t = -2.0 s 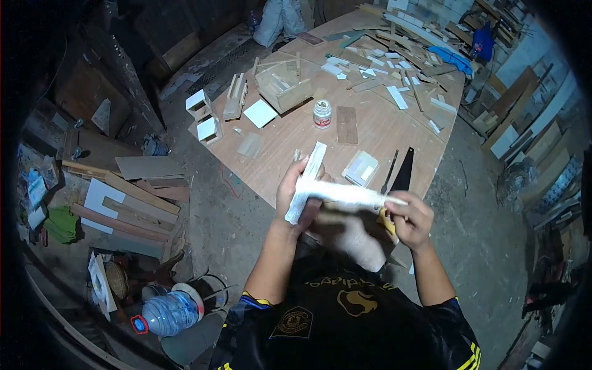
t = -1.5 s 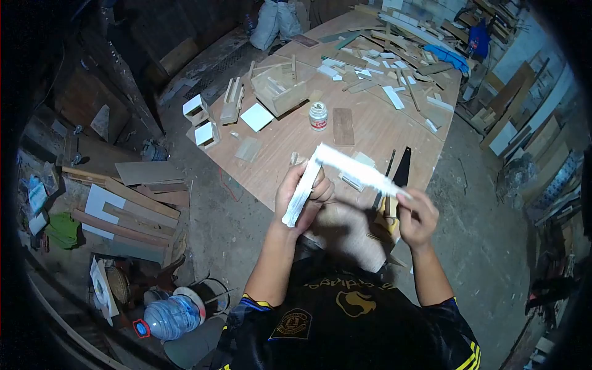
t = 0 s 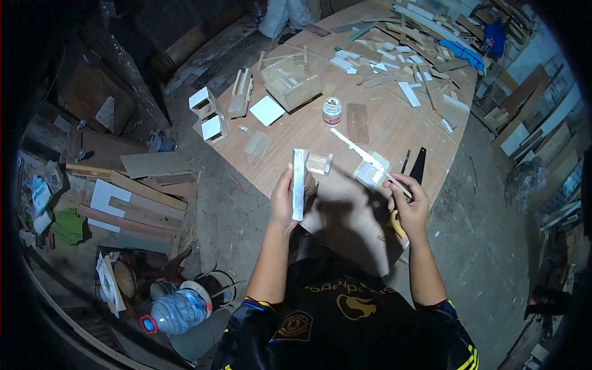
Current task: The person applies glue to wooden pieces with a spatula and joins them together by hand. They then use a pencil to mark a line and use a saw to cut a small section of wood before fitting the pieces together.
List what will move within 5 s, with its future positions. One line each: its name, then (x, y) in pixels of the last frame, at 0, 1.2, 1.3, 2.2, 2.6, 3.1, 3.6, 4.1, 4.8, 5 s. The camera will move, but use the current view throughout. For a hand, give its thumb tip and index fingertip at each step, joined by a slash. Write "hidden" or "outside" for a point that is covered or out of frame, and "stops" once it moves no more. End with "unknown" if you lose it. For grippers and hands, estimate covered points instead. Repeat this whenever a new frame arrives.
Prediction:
long flat glue spatula: (370, 160) (333, 95) (341, 93) (329, 93) (332, 89) (347, 145) (390, 180) (402, 204) (402, 200) (390, 207)
narrow wooden strip: (299, 184) (283, 110) (288, 109) (272, 127) (273, 130) (293, 136) (330, 171) (328, 214) (318, 225) (320, 223)
left hand: (290, 163)/(303, 181) (284, 105)/(286, 108) (289, 105)/(292, 107) (268, 118)/(273, 124) (270, 122)/(274, 126) (292, 133)/(294, 127) (328, 177)/(333, 159) (321, 219)/(321, 198) (319, 234)/(310, 202) (319, 230)/(311, 204)
right hand: (394, 186)/(392, 175) (357, 101)/(353, 101) (364, 104)/(359, 104) (332, 89)/(336, 91) (340, 84)/(345, 86) (367, 159)/(366, 160) (416, 208)/(413, 194) (433, 233)/(428, 219) (431, 224)/(425, 212) (426, 225)/(421, 213)

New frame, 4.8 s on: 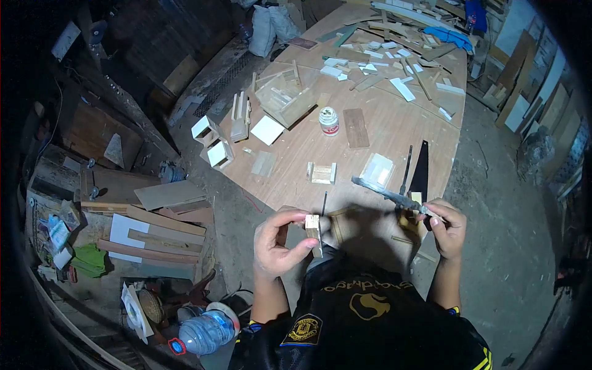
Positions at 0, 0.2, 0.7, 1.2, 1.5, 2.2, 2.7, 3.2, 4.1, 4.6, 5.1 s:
long flat glue spatula: (398, 198) (387, 207) (375, 224) (383, 225) (383, 225) (388, 218) (398, 222) (402, 231) (419, 188) (389, 223) (383, 229)
narrow wooden strip: (314, 234) (315, 232) (314, 240) (318, 240) (318, 238) (321, 232) (320, 231) (322, 233) (330, 227) (324, 217) (324, 219)
left hand: (318, 243)/(304, 214) (316, 238)/(305, 216) (319, 244)/(310, 222) (320, 244)/(312, 224) (320, 243)/(312, 224) (322, 239)/(316, 220) (324, 237)/(319, 218) (325, 239)/(323, 221) (328, 236)/(325, 215) (323, 223)/(316, 205) (322, 228)/(316, 211)
right hand: (431, 217)/(423, 206) (426, 220)/(419, 208) (422, 229)/(418, 223) (434, 230)/(427, 222) (433, 229)/(426, 221) (434, 227)/(427, 217) (443, 231)/(440, 224) (448, 239)/(444, 236) (448, 216)/(449, 201) (423, 240)/(424, 220) (419, 240)/(416, 222)

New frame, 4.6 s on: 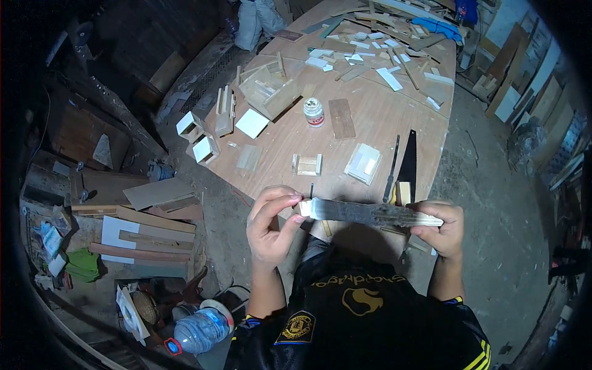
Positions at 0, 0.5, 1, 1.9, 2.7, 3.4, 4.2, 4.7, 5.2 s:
long flat glue spatula: (375, 214) (367, 221) (374, 197) (369, 202) (350, 199) (314, 93) (309, 98) stops
narrow wooden strip: (304, 210) (304, 211) (303, 216) (308, 217) (287, 191) (264, 149) (264, 136) (317, 167) (344, 209)
left hand: (303, 216)/(295, 198) (303, 221)/(295, 203) (301, 223)/(294, 204) (305, 224)/(302, 205) (291, 201)/(288, 184) (262, 145)/(259, 140) (257, 129)/(259, 125) (323, 163)/(318, 161) (346, 204)/(334, 200)
right hand: (410, 231)/(411, 210) (406, 232)/(402, 213) (411, 217)/(408, 198) (406, 218)/(404, 202) (384, 208)/(380, 186) (324, 93)/(327, 90) (291, 71)/(297, 66) (319, 174)/(326, 163) (345, 213)/(350, 211)

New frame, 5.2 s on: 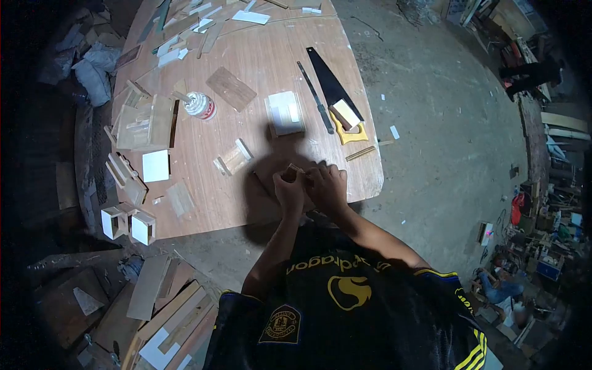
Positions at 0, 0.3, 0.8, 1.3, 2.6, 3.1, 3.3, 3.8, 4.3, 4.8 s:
left hand: (301, 169)/(286, 172) (288, 179)/(282, 183) (268, 168)/(268, 165) (280, 162)/(279, 159) (288, 164)/(285, 160) stops

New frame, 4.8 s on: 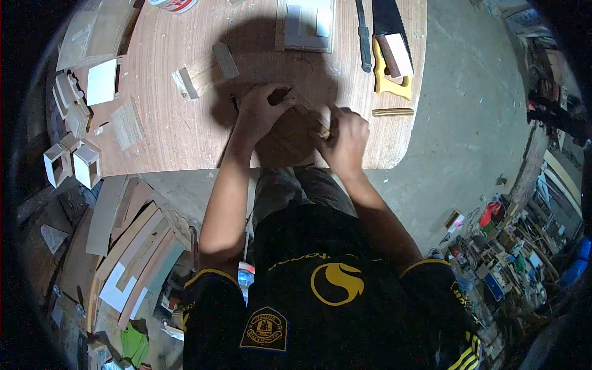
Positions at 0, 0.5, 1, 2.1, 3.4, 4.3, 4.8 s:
left hand: (294, 100)/(286, 88) (294, 100)/(286, 88) (295, 100)/(286, 89) (295, 99)/(287, 89) (294, 100)/(285, 88) (278, 91)/(270, 83) (210, 150)/(206, 136)
right hand: (321, 134)/(332, 110) (327, 142)/(338, 123) (328, 141)/(335, 124) (330, 145)/(337, 129) (328, 141)/(334, 132) (346, 150)/(362, 137) (403, 161)/(405, 156)

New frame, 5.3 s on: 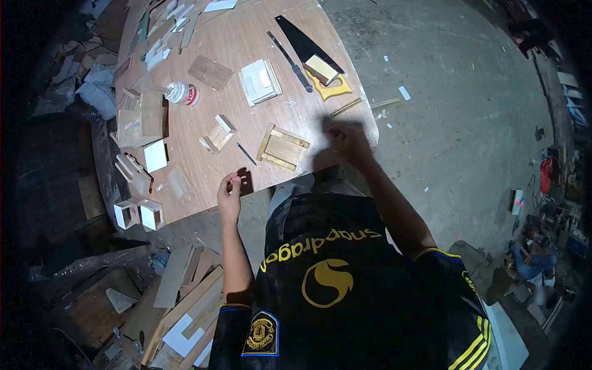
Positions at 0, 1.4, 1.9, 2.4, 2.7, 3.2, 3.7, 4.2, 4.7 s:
narrow wooden strip: (290, 138) (291, 139) (292, 139) (291, 137) (294, 137) (300, 137) (316, 152) (346, 167) (352, 175)
left hand: (237, 177)/(236, 175) (226, 190)/(226, 187) (224, 190)/(225, 187) (222, 194)/(223, 191) (227, 188)/(228, 184) (247, 169)/(247, 164) (316, 159)/(315, 137) (349, 183)/(353, 159) (354, 189)/(358, 166)
right hand: (332, 136)/(332, 129) (305, 151)/(312, 141) (305, 149)/(311, 142) (307, 148)/(311, 139) (310, 148)/(313, 141) (314, 146)/(317, 140) (325, 161)/(330, 142) (360, 185)/(364, 163) (370, 193)/(375, 177)

